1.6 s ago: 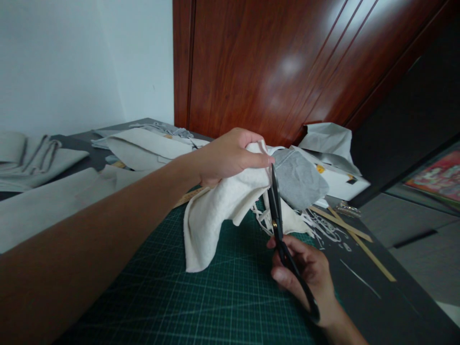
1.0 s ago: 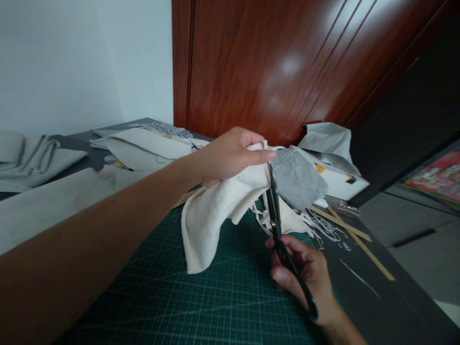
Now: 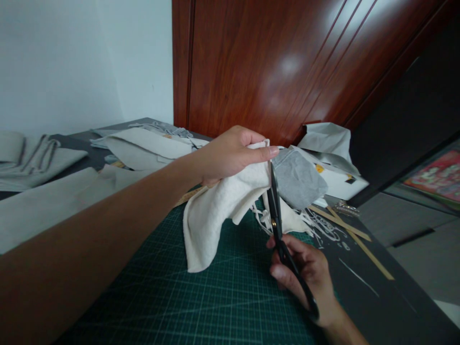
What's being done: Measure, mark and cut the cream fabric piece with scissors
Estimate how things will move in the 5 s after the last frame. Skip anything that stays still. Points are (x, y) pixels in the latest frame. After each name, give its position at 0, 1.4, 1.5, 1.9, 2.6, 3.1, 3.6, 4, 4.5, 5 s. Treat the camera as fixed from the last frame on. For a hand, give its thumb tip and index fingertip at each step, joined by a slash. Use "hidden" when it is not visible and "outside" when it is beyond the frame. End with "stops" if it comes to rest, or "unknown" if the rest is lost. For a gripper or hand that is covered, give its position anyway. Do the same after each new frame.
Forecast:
left hand: (279, 154)/(267, 165) (280, 150)/(278, 163) (280, 150)/(277, 163) (281, 150)/(275, 162) (271, 153)/(271, 157) (273, 158)/(272, 165) (270, 164)/(269, 171) (264, 168)/(266, 164) (265, 172)/(270, 170) (267, 176)/(269, 175)

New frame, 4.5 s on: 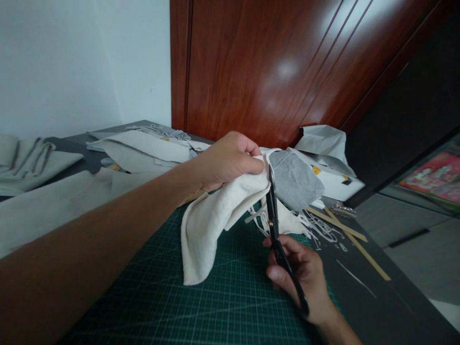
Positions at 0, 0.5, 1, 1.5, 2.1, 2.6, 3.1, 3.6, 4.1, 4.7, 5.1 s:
curved cream fabric piece: (216, 209) (217, 212) (217, 213) (217, 211) (218, 209) (218, 210) (218, 209) (218, 210) (217, 212) (217, 216) (218, 219)
left hand: (261, 175)/(266, 173) (263, 179)/(265, 178) (264, 179)/(265, 179) (267, 172)/(265, 177) (269, 160)/(263, 173) (270, 159)/(265, 172) (271, 159)/(266, 172) (262, 171)/(263, 173) (261, 175)/(263, 177) (264, 179)/(263, 182) (265, 182)/(263, 185)

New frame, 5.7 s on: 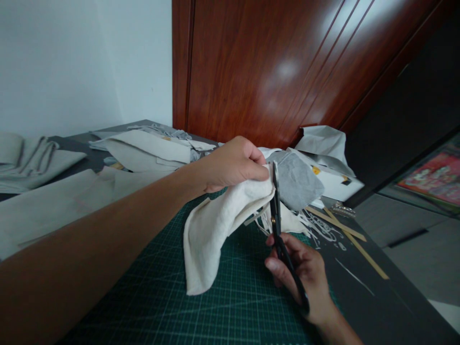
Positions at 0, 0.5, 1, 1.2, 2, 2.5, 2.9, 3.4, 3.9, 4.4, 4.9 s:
black scissors: (279, 241) (279, 240) (278, 240) (279, 240) (284, 229) (312, 206) (323, 213) (338, 245) (314, 259) (331, 269) (339, 272)
curved cream fabric piece: (219, 217) (219, 217) (218, 220) (218, 220) (221, 216) (247, 240) (262, 279) (179, 178) (172, 149) (170, 168) (170, 168)
rectangular cream fabric piece: (288, 220) (288, 220) (288, 220) (288, 220) (288, 220) (288, 220) (288, 220) (288, 220) (288, 220) (296, 210) (314, 186)
left hand: (265, 181)/(265, 183) (264, 181)/(265, 182) (267, 187)/(264, 188) (267, 187)/(264, 188) (265, 173)/(266, 175) (309, 185)/(307, 186) (329, 310)/(308, 254) (202, 175)/(203, 170) (206, 167)/(202, 159) (294, 234)/(291, 219) (302, 167)/(291, 162)
right hand: (258, 266)/(267, 250) (257, 264)/(267, 251) (258, 264)/(267, 249) (258, 262)/(267, 249) (265, 248)/(271, 240) (283, 241)/(296, 224) (305, 248)/(310, 245) (329, 273)/(327, 256) (328, 294)/(323, 263) (364, 314)/(344, 286) (346, 262)/(340, 235)

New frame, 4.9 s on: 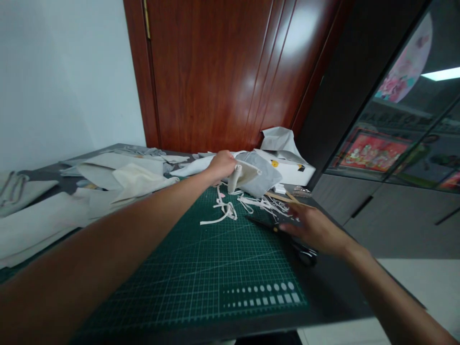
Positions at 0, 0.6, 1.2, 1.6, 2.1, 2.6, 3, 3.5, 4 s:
rectangular cream fabric piece: (244, 173) (240, 169) (211, 262) (207, 277) (208, 293) (224, 260) (204, 289) (199, 281) (194, 288)
left hand: (245, 162)/(239, 160) (246, 166)/(231, 163) (180, 247)/(205, 221) (187, 278)/(184, 284) (172, 277)/(182, 278) (201, 288)/(223, 255) (156, 278)/(187, 243) unknown
right hand: (281, 225)/(279, 208) (234, 148)/(239, 151) (236, 227)/(228, 208) (221, 290)/(218, 298) (219, 305)/(233, 304) (206, 311)/(207, 262) (247, 278)/(232, 246) (219, 278)/(224, 289) (237, 279)/(248, 296)

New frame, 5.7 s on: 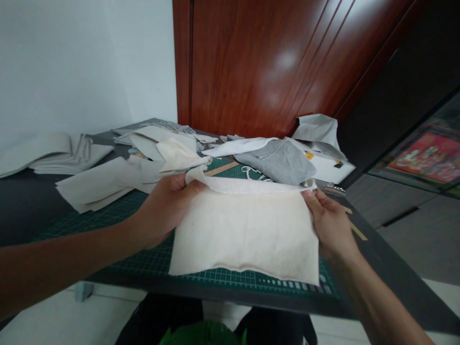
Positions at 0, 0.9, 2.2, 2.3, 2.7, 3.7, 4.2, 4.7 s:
rectangular cream fabric piece: (248, 228) (230, 236) (229, 225) (229, 223) (229, 222) (226, 235) stops
left hand: (211, 182)/(212, 191) (193, 214)/(200, 224) (162, 242)/(195, 228) (162, 239)/(194, 223) (168, 235)/(194, 229) unknown
right hand: (304, 188)/(289, 197) (269, 215)/(269, 215) (281, 261)/(263, 244) (287, 262)/(264, 245) (292, 265)/(264, 243) (269, 250)/(263, 249) (209, 220)/(207, 221) (207, 221)/(205, 220)

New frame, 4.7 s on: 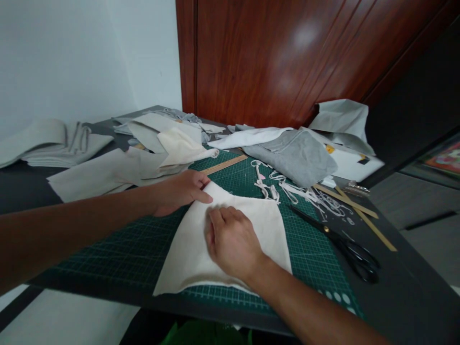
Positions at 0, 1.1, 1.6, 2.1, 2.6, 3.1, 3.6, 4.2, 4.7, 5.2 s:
left hand: (215, 202)/(211, 198) (197, 190)/(194, 183) (180, 300)/(189, 247) (174, 264)/(185, 269) (175, 240)/(187, 249) (173, 234)/(173, 247) (187, 226)/(176, 206) (195, 216)/(190, 206) (193, 208)/(191, 190) (162, 228)/(182, 224)
right hand: (212, 225)/(209, 224) (201, 236)/(197, 223) (184, 261)/(184, 215) (187, 255)/(186, 214) (188, 244)/(185, 213) (187, 244)/(184, 214) (188, 245)/(185, 214) (187, 245)/(186, 214) (187, 245)/(187, 212) (172, 260)/(184, 211)

